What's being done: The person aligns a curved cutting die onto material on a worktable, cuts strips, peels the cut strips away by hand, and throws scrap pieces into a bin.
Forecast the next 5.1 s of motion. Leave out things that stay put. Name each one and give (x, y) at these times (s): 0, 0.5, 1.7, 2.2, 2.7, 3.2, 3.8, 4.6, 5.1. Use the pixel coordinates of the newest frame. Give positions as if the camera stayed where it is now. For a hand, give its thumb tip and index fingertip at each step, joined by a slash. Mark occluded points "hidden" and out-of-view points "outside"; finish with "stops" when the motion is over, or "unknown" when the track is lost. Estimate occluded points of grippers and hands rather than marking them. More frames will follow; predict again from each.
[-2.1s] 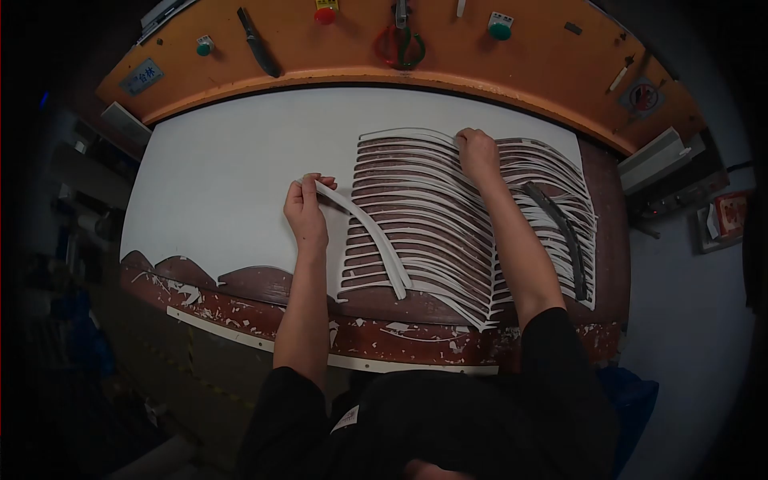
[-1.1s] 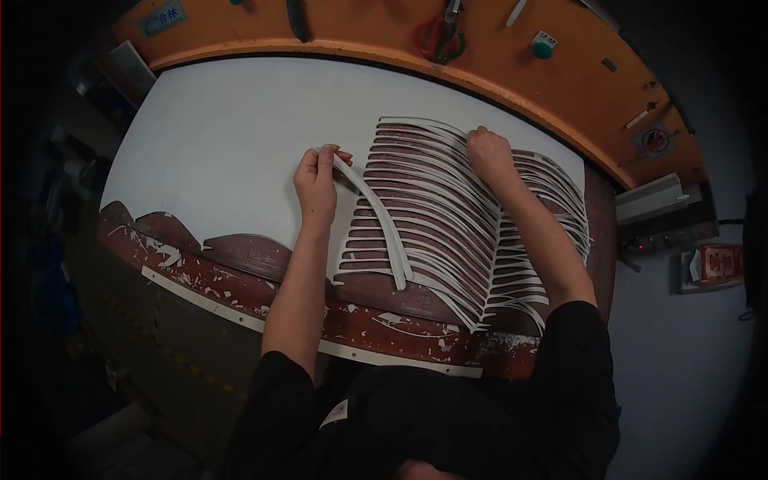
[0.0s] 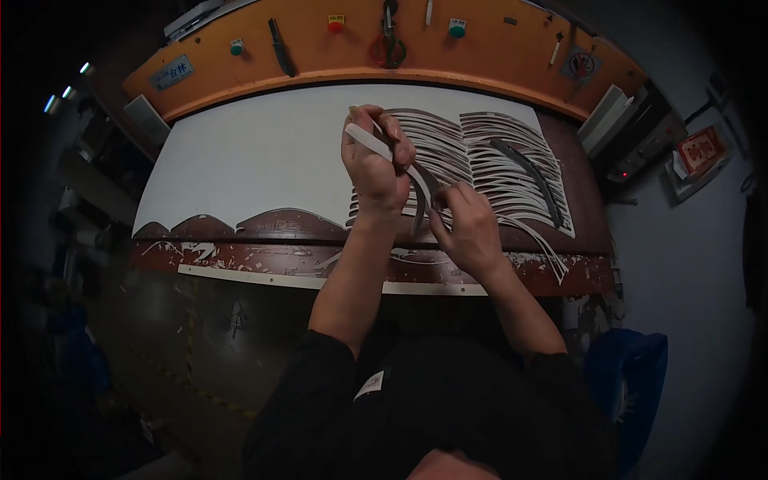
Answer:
dark curved cutting die: (534, 174) (534, 174) (534, 174) (528, 166) (484, 119) (400, 106) (411, 104) stops
bunch of curved white strips: (412, 174) (581, 262) hidden hidden hidden hidden hidden hidden hidden
left hand: (351, 108)/(377, 111) (572, 183)/(593, 198) (437, 190)/(438, 189) (348, 167)/(349, 163) (364, 122)/(361, 116) (357, 114)/(352, 109) (363, 112)/(355, 108) stops
right hand: (430, 215)/(441, 195) (588, 308)/(623, 282) (595, 296)/(593, 290) (546, 199)/(560, 192) (512, 146)/(516, 143) (435, 110)/(438, 103) (460, 122)/(463, 115) (465, 125)/(463, 114) (483, 175)/(484, 163)

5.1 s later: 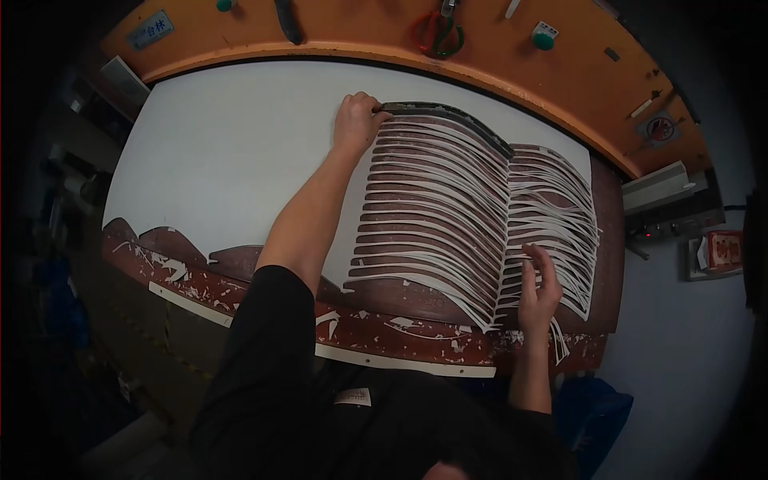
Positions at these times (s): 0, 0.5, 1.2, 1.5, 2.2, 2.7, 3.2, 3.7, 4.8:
dark curved cutting die: (450, 113) (455, 113) hidden hidden hidden hidden (441, 109) (446, 105) (537, 283)
large white sheet with curved cutouts: (360, 192) (360, 180) (352, 199) (360, 193) (360, 193) (365, 165) (361, 177) stops
red-brown sliding worktable: (342, 331) (339, 329) (333, 349) (338, 360) (338, 360) (339, 340) (348, 331) stops
left hand: (387, 116)/(377, 110) (384, 119)/(375, 105) (394, 231)/(390, 207) (395, 232)/(389, 207) unknown
right hand: (527, 263)/(532, 246) (461, 346)/(464, 343) (451, 349)/(453, 343) (529, 271)/(528, 255) (444, 356)/(449, 347) (436, 376)/(442, 370) (486, 129)/(495, 115) (491, 138)/(499, 124) (510, 343)/(513, 319)

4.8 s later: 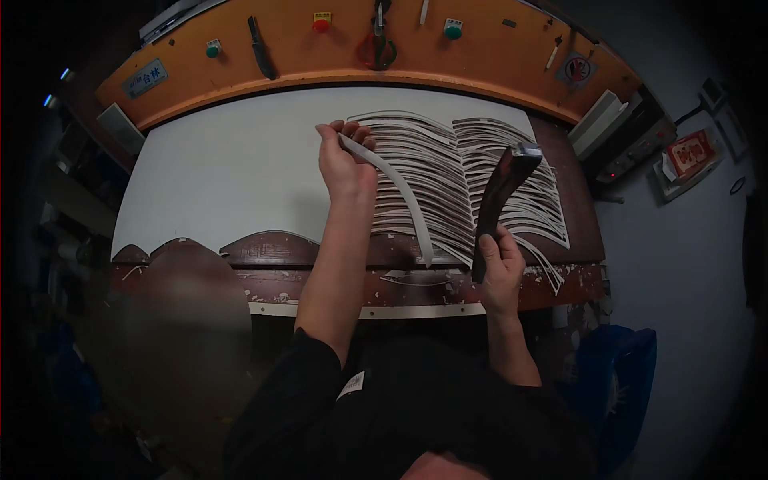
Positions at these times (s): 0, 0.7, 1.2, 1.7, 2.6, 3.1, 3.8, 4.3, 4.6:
dark curved cutting die: (494, 198) (530, 191) stops
bunch of curved white strips: (398, 182) (365, 188) (366, 182) (372, 166) (370, 172) (367, 175) (363, 146) (397, 166) (428, 231)
left hand: (317, 125)/(340, 121) (313, 143)/(327, 137) (317, 139)/(330, 134) (328, 116)/(338, 114) (374, 113)/(371, 116) (375, 115)/(373, 112) (348, 94)/(355, 101) (334, 114)/(365, 108) (356, 168)/(402, 160)
right hand: (483, 236)/(480, 221) (446, 137)/(448, 127) (411, 116)/(413, 113) (397, 120)/(397, 114) (404, 115)/(402, 111) (404, 117)/(402, 113) (395, 97)/(398, 95) (397, 167)/(402, 152) (431, 260)/(428, 251)

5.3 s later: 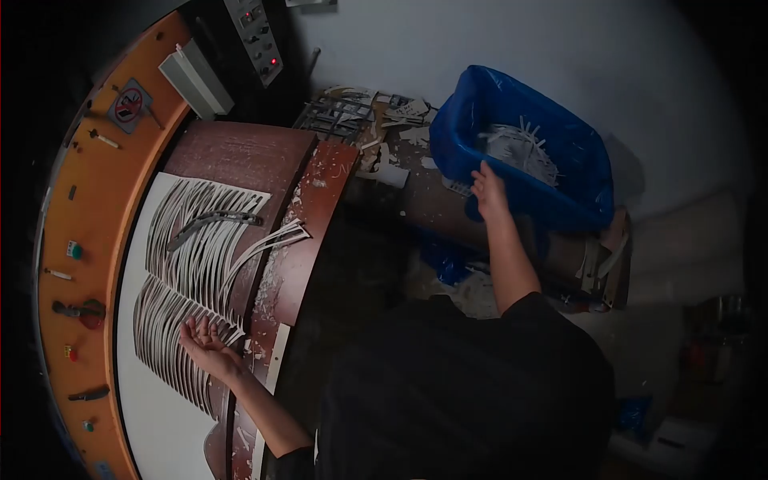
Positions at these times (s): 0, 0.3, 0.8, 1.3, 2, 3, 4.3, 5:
dark curved cutting die: (214, 217) (214, 217) (208, 214) (209, 200) (143, 303) (142, 296) stops
red-brown sliding worktable: (250, 414) (250, 414) (250, 414) (250, 414) (250, 414) (250, 414) (250, 414) (241, 432)
left hand: (180, 340)/(183, 321) (172, 348)/(173, 338) (164, 398)/(162, 394) (148, 371)/(142, 369) (137, 362)/(135, 363) (133, 352)/(131, 357) stops
right hand: (482, 158)/(481, 169) (394, 191)/(389, 193) (217, 245)/(219, 225) (208, 218)/(209, 201) (132, 303)/(128, 297) (143, 269)/(140, 265) (145, 272)/(141, 267) (243, 350)/(239, 348)

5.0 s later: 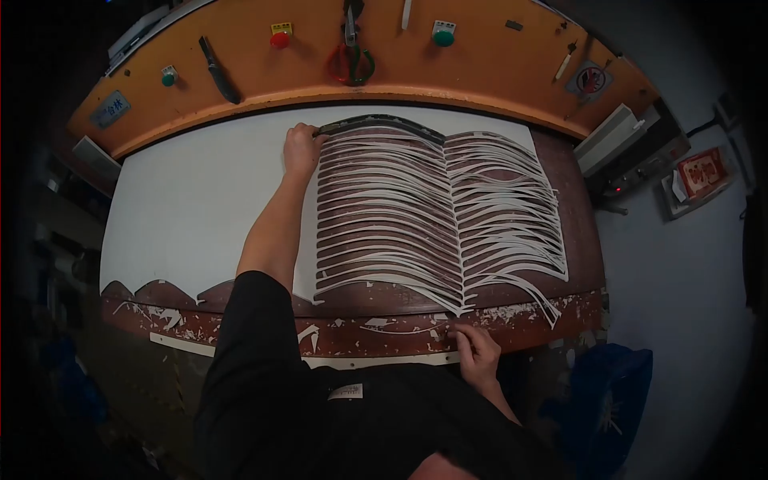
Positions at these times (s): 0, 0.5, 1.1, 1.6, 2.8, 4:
red-brown sliding worktable: (318, 338) (316, 339) (335, 349) (335, 349) (323, 345) (328, 340)
left hand: (324, 137)/(317, 132) (340, 230)/(332, 211) (341, 232)/(334, 218) stops
right hand: (459, 333)/(457, 327) (444, 338)/(448, 337) outside (471, 196)/(458, 188) (422, 370)/(424, 361) (413, 130)/(421, 118)

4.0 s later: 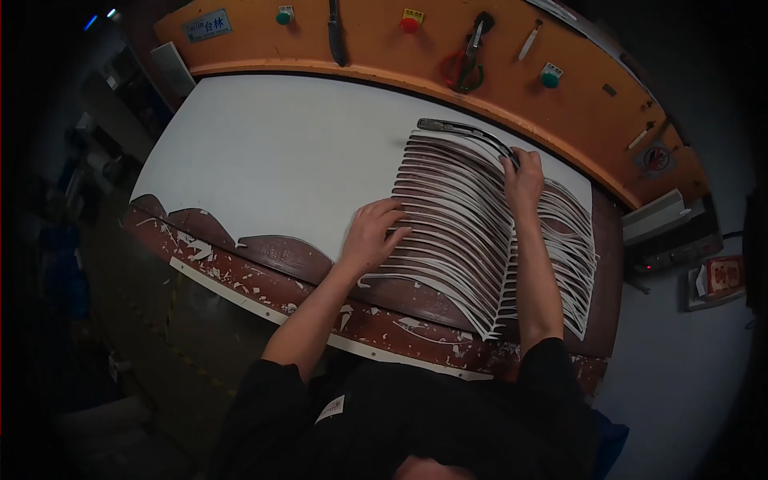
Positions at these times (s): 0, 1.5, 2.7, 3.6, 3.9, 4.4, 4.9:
dark curved cutting die: (474, 131) (571, 259) (570, 276) stops
bunch of curved white strips: hidden (420, 231) (441, 213) (421, 194) (423, 194) (423, 193) (428, 165)
left hand: (404, 230)/(402, 214) (357, 168)/(375, 166) (397, 152)/(417, 151) (449, 142)/(447, 141) (449, 138)/(444, 140) (448, 139)/(441, 140) (417, 97)/(434, 105)
right hand: (502, 159)/(512, 150) (566, 306)/(570, 302) (462, 223)/(459, 224) (500, 160)/(500, 161) (495, 160)/(497, 162) (491, 168)/(496, 167) (530, 148)/(528, 149)

